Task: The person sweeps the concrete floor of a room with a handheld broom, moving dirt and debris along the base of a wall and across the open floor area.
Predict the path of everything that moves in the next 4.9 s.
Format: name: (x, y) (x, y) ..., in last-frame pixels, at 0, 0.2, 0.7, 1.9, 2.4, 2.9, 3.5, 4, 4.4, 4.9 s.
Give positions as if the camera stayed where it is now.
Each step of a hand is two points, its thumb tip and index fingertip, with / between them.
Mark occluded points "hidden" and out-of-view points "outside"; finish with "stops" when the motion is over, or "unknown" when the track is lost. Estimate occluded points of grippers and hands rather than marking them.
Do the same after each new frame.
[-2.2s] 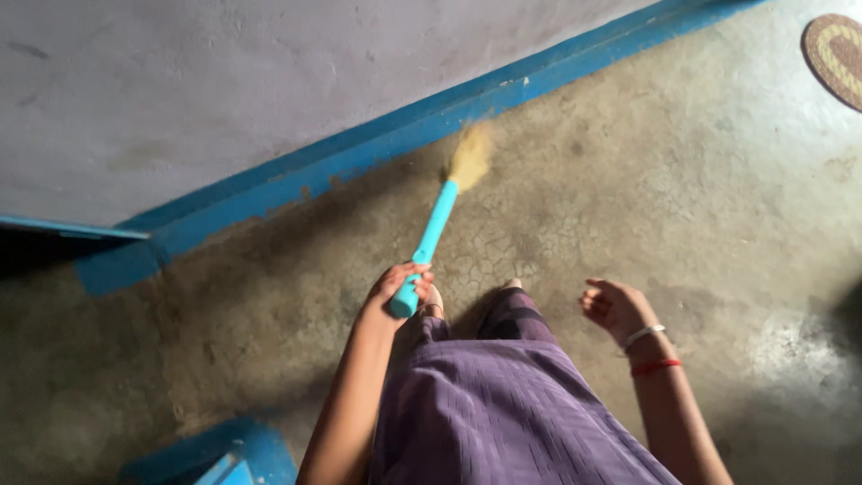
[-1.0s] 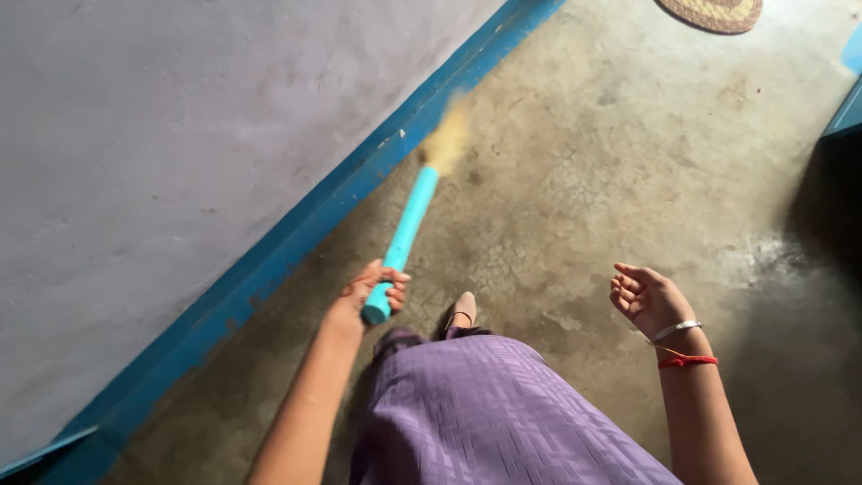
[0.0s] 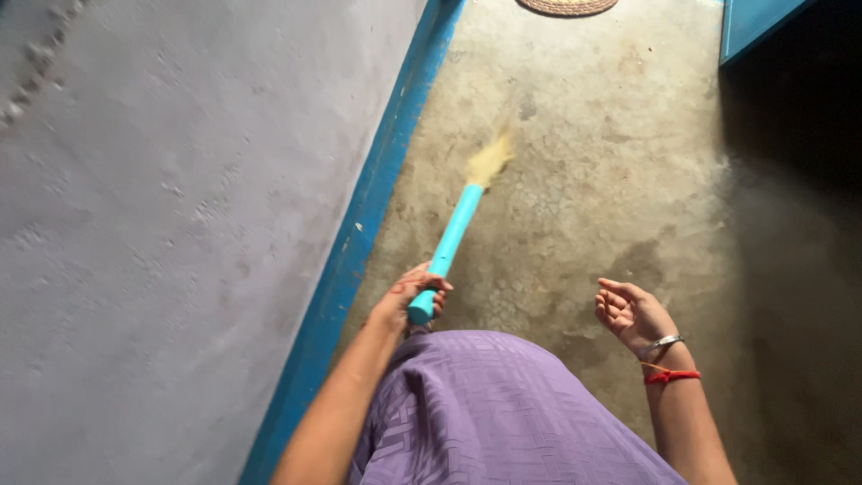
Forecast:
grass broom with turquoise handle: (463, 213) (400, 211) (428, 230) (575, 181) (601, 105) (463, 103) outside (444, 34) (544, 62) (565, 172)
left hand: (441, 282)/(441, 270) (383, 277)/(385, 267) (420, 269)/(421, 274) (551, 203)/(551, 207) (558, 142)/(555, 149) (465, 126)/(467, 132) (523, 8)/(519, 15) (448, 66)/(448, 74) (506, 82)/(502, 89) (512, 160)/(505, 167)
right hand: (614, 285)/(605, 285) (616, 289)/(605, 288) (640, 328)/(632, 328) (735, 283)/(714, 276) (757, 256)/(736, 251) (748, 226)/(727, 222) (717, 193)/(702, 187) (606, 263)/(595, 255) (589, 278)/(579, 269) (556, 353)/(548, 341)

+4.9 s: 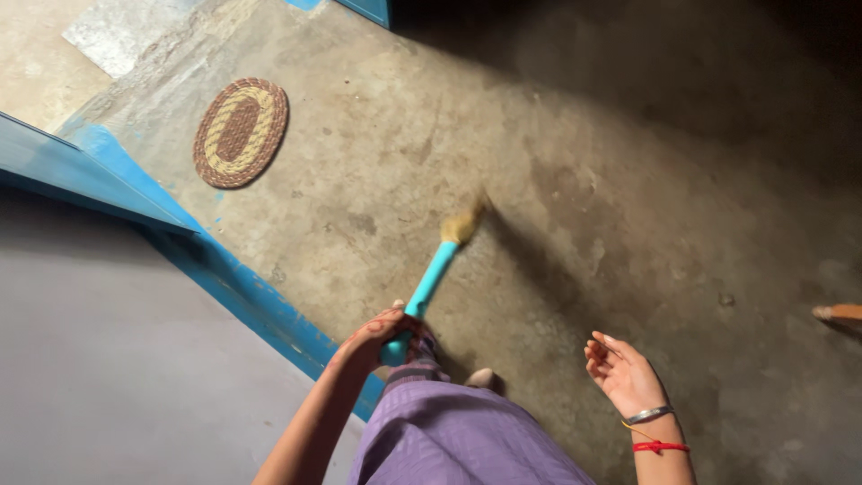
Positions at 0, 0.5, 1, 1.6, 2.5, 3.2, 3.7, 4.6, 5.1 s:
grass broom with turquoise handle: (438, 265) (458, 282) (395, 223) (518, 351) (671, 420) (670, 399) (831, 420) (858, 276) outside
left hand: (413, 317)/(417, 321) (435, 297)/(447, 309) (398, 275)/(411, 283) (474, 382)/(480, 381) (507, 307)/(516, 305) (575, 338)/(579, 333) (644, 316)/(644, 314) (706, 228)/(708, 226) (783, 190)/(790, 193)
right hand: (612, 340)/(597, 336) (663, 391)/(647, 386) (584, 367)/(567, 360) (489, 354)/(480, 362) outside (652, 457)/(647, 457) outside outside outside

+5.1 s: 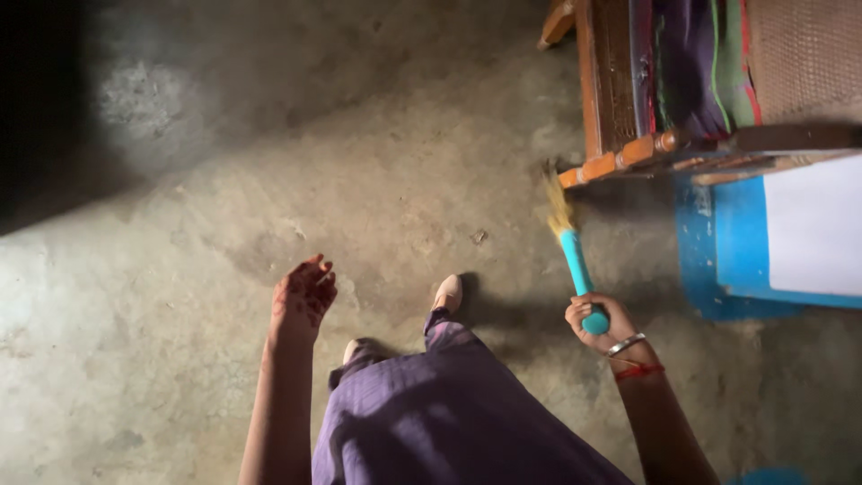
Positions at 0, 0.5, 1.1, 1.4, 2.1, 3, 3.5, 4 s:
grass broom with turquoise handle: (571, 248) (442, 196) (550, 119) (480, 140) outside (274, 86) (314, 143) (184, 332)
left hand: (298, 269)/(314, 259) (322, 242)/(327, 237) (308, 140)/(319, 135) (257, 141)/(264, 138) (212, 103)/(226, 90) (300, 254)/(296, 248) (271, 352)/(267, 342) (226, 440)/(220, 431)
right hand: (581, 297)/(580, 299) (493, 238)/(500, 240) (576, 159)/(568, 161) (491, 169)/(492, 173) outside/(488, 16) (370, 61)/(368, 72) (354, 165)/(356, 158) (232, 267)/(240, 270)

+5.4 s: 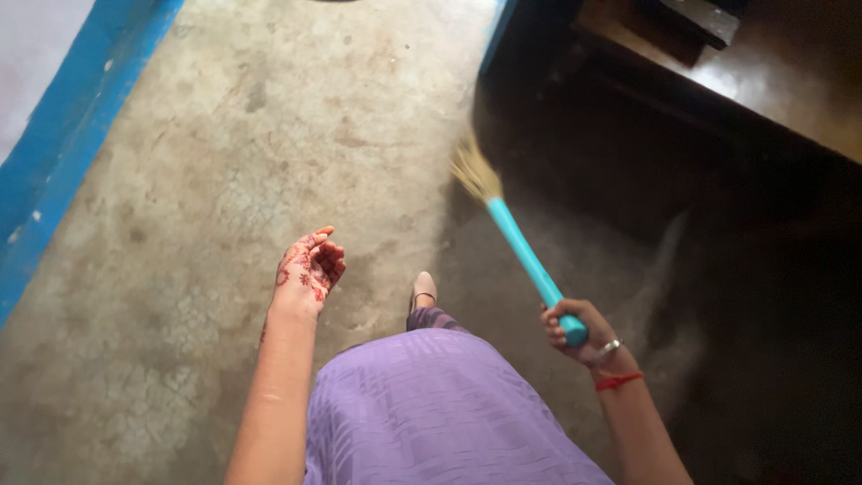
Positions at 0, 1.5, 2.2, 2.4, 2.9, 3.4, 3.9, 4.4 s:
grass broom with turquoise handle: (512, 232) (224, 468) (104, 422) outside (82, 431) outside outside outside
left hand: (319, 239)/(326, 232) (274, 404)/(283, 399) (194, 426)/(206, 413) outside/(134, 467) (93, 417)/(106, 407) outside (18, 448)/(23, 444) (66, 374)/(60, 371)
right hand: (549, 313)/(544, 308) (277, 434)/(281, 434) (198, 435)/(201, 441) outside (108, 418)/(108, 422) outside (28, 458)/(35, 458) (43, 397)/(45, 400)

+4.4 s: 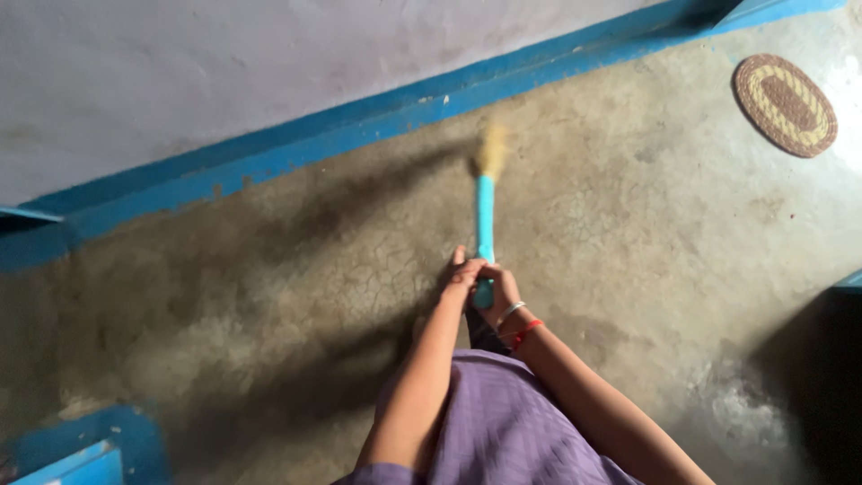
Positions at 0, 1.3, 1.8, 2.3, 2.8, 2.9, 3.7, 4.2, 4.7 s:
grass broom with turquoise handle: (485, 205) (522, 105) (556, 120) (618, 116) (641, 177) (666, 188) (690, 176) (784, 190) (772, 236)
left hand: (493, 260)/(472, 246) (438, 136)/(442, 148) (479, 62)/(477, 78) (539, 4)/(539, 9) (532, 68)/(534, 74) (539, 77)/(541, 83) (688, 43)/(686, 51) (695, 56)/(691, 64) (785, 80)/(779, 90)
right hand: (482, 264)/(478, 266) (519, 168)/(512, 178) (562, 153)/(559, 161) (576, 176)/(579, 182) (627, 220)/(627, 226) (630, 216)/(633, 222) (709, 240)/(704, 246) (730, 231)/(728, 237) (758, 280)/(751, 282)

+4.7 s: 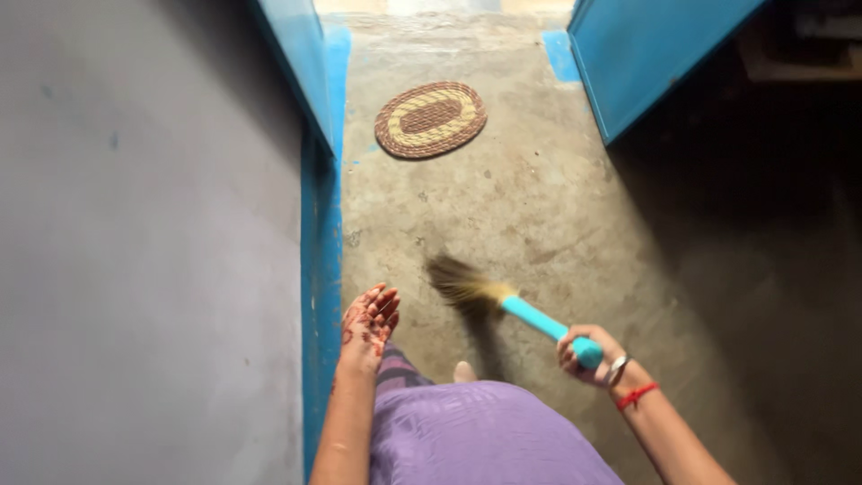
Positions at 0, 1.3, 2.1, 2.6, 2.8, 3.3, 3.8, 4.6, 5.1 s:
grass broom with turquoise handle: (516, 307) (503, 470) outside outside outside outside outside outside outside
left hand: (371, 296)/(378, 290) (421, 336)/(430, 341) outside outside outside outside outside outside outside
right hand: (560, 341)/(561, 346) outside outside outside outside outside outside outside outside

